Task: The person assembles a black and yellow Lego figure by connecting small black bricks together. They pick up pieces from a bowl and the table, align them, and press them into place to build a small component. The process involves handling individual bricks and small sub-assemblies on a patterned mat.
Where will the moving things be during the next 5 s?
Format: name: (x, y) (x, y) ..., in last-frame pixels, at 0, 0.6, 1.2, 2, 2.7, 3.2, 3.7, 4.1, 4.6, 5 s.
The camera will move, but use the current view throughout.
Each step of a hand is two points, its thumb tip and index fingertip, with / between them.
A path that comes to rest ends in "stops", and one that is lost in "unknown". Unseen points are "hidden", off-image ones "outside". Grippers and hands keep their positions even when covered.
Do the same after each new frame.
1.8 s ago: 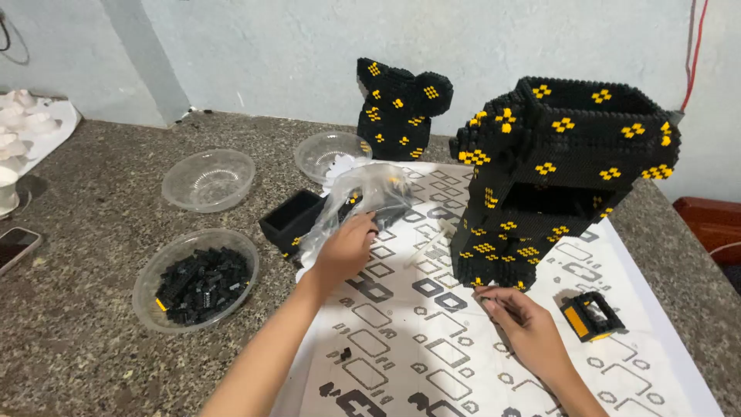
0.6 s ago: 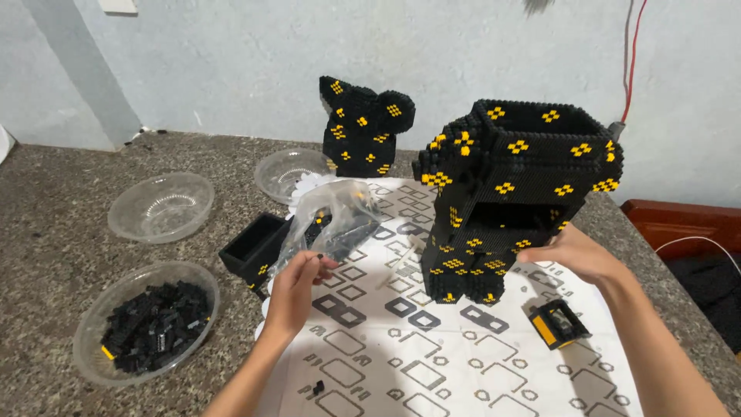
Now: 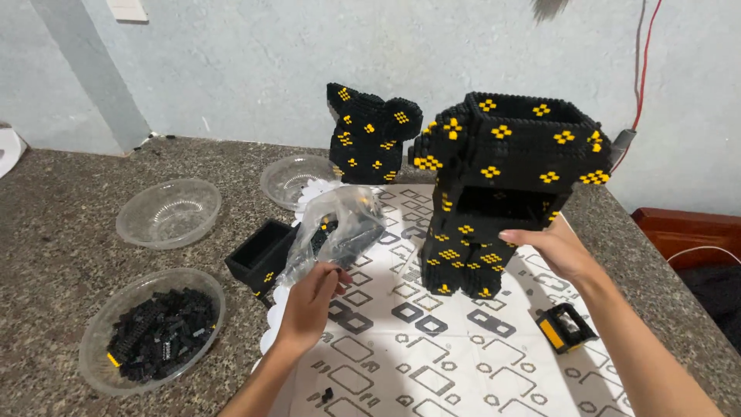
large black and yellow brick figure body: (500, 195) (423, 186) (417, 189) stops
clear bowl of black bricks: (154, 331) (154, 331) (154, 331) (154, 331) (154, 331) (154, 331) (154, 331) (160, 331) (196, 329) (195, 328)
left hand: (331, 274)/(348, 282) (370, 313)/(384, 311) (397, 356)/(416, 349) (393, 364)/(417, 341) (386, 340)/(397, 333) (325, 274)/(329, 265) (308, 272)/(312, 281) (203, 344)/(205, 309) (175, 334)/(176, 307) (164, 326)/(180, 303)
right hand: (502, 235)/(505, 201) (431, 224)/(437, 191) (429, 235)/(448, 186) (449, 332)/(444, 304) (458, 330)/(449, 308) (461, 329)/(452, 318) stops

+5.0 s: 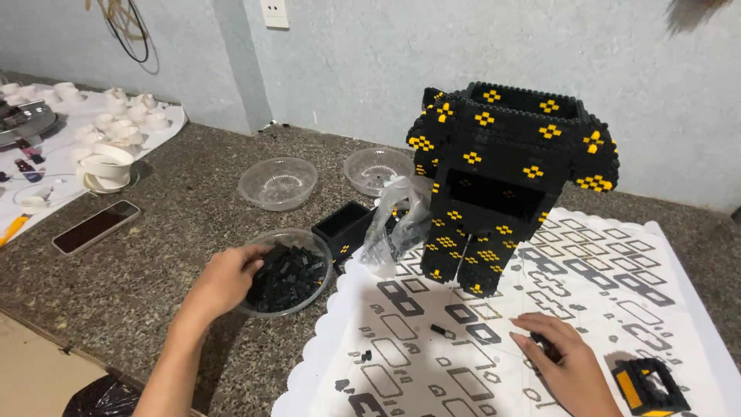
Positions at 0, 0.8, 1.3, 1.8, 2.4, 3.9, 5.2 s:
left hand: (257, 264)/(271, 250) (273, 268)/(286, 245) (269, 280)/(297, 233) (312, 280)/(326, 262) (304, 255)/(312, 248) (392, 315)/(396, 285) (523, 354)/(539, 339)
right hand: (518, 341)/(513, 327) (518, 339)/(512, 326) (519, 340)/(511, 325) (518, 342)/(512, 326) (519, 340)/(512, 324) (518, 343)/(508, 330) (523, 356)/(511, 345)

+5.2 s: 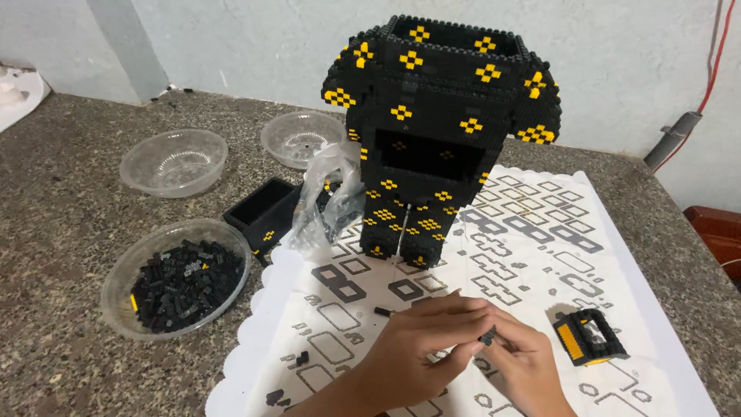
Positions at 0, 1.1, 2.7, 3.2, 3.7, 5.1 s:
black brick strip: (489, 336) (481, 318) (472, 306) (474, 308) (475, 307) (484, 315)
left hand: (474, 341)/(490, 322) (457, 304)/(467, 292) unknown
right hand: (472, 334)/(460, 323) (470, 321)/(454, 298) (462, 312)/(461, 294) (463, 317)/(463, 295) (464, 314)/(466, 296) (481, 326)/(469, 306)

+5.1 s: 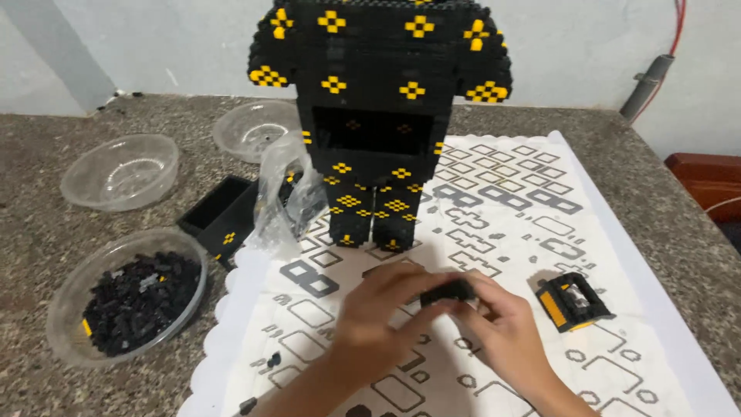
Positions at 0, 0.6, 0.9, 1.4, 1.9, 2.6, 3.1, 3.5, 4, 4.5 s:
black brick strip: (452, 292) (465, 311) (461, 309) (458, 305) (452, 298) (457, 281) (461, 278) (460, 281) stops
black brick strip: (438, 295) hidden hidden hidden hidden (453, 284) (457, 279) (456, 281) (454, 286) (451, 289)
left hand: (445, 302)/(446, 273) (450, 320)/(453, 298) (447, 320)/(455, 297) (446, 317)/(452, 300) (439, 311)/(442, 300) (429, 303)/(439, 287) (441, 309)/(449, 300) (441, 309)/(445, 308) (438, 312)/(432, 326) (435, 315)/(443, 291)
right hand: (453, 302)/(440, 283) (460, 304)/(441, 289) (461, 303)/(445, 283) (463, 304)/(447, 289) (462, 303)/(447, 274) (454, 295)/(467, 241) (465, 293)/(458, 242) (463, 295)/(457, 242) (457, 301)/(455, 250) (455, 298)/(458, 242)

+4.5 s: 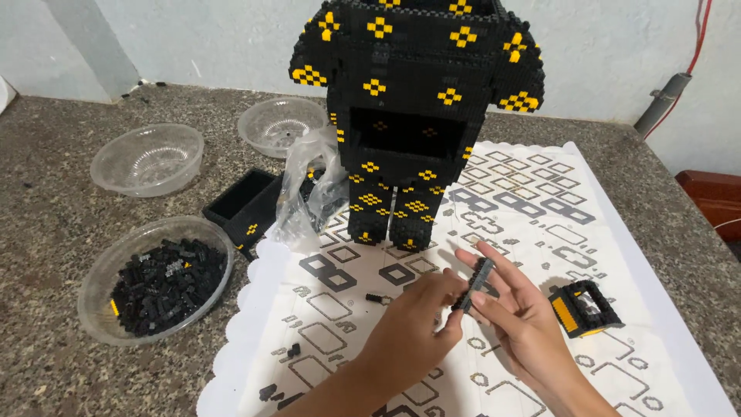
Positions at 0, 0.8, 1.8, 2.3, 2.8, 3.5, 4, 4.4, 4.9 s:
black brick strip: (476, 284) (464, 284) (459, 286) (459, 291) (453, 288) (454, 295) (458, 299) (473, 294) (464, 288)
black brick strip: (470, 288) (460, 285) (453, 287) (454, 290) (448, 287) (447, 288) (442, 281) (392, 274) (339, 267)
left hand: (454, 313)/(464, 289) (452, 299)/(461, 268) (450, 320)/(454, 275) (449, 308)/(459, 273) (448, 306)/(458, 267) (448, 298)/(457, 275) (448, 294)/(451, 270) (379, 260)/(391, 253) (429, 277)/(432, 262)
right hand: (474, 297)/(477, 244) (461, 319)/(474, 249) (465, 313)/(457, 258) (459, 322)/(452, 266) (462, 320)/(454, 263) (466, 321)/(450, 266) (457, 312)/(456, 261) (483, 290)/(465, 260) (471, 286)/(451, 274)

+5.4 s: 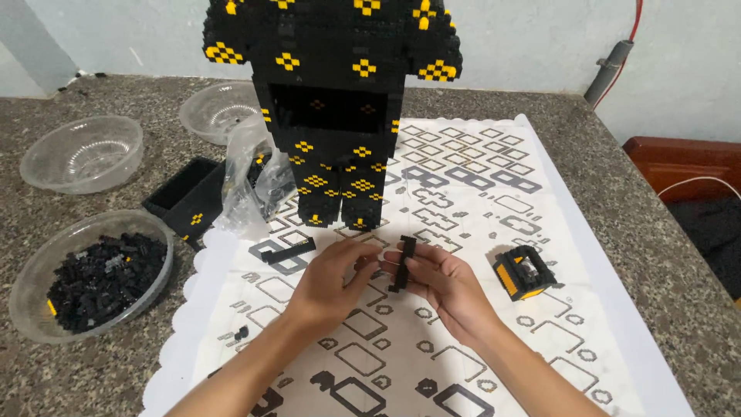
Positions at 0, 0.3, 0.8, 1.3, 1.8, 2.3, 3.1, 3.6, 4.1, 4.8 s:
black brick strip: (403, 264) (400, 267) (404, 283) (404, 279) (413, 284) (415, 294) (427, 258) (414, 296) (430, 268) (411, 279)
left hand: (375, 263)/(380, 250) (379, 266)/(381, 244) (396, 259)/(398, 256) (389, 256)/(394, 254) (394, 265)/(403, 259) (398, 267)/(406, 271) (409, 280)/(413, 276) (400, 269)/(405, 271) (388, 265)/(392, 258) (394, 260)/(398, 256)
right hand: (408, 262)/(394, 251) (405, 267)/(392, 249) (406, 274)/(388, 263) (404, 283)/(397, 296) (411, 281)/(401, 283) (409, 289)/(406, 302) (427, 264)/(431, 271) (407, 290)/(395, 276) (432, 264)/(420, 250) (418, 277)/(405, 262)

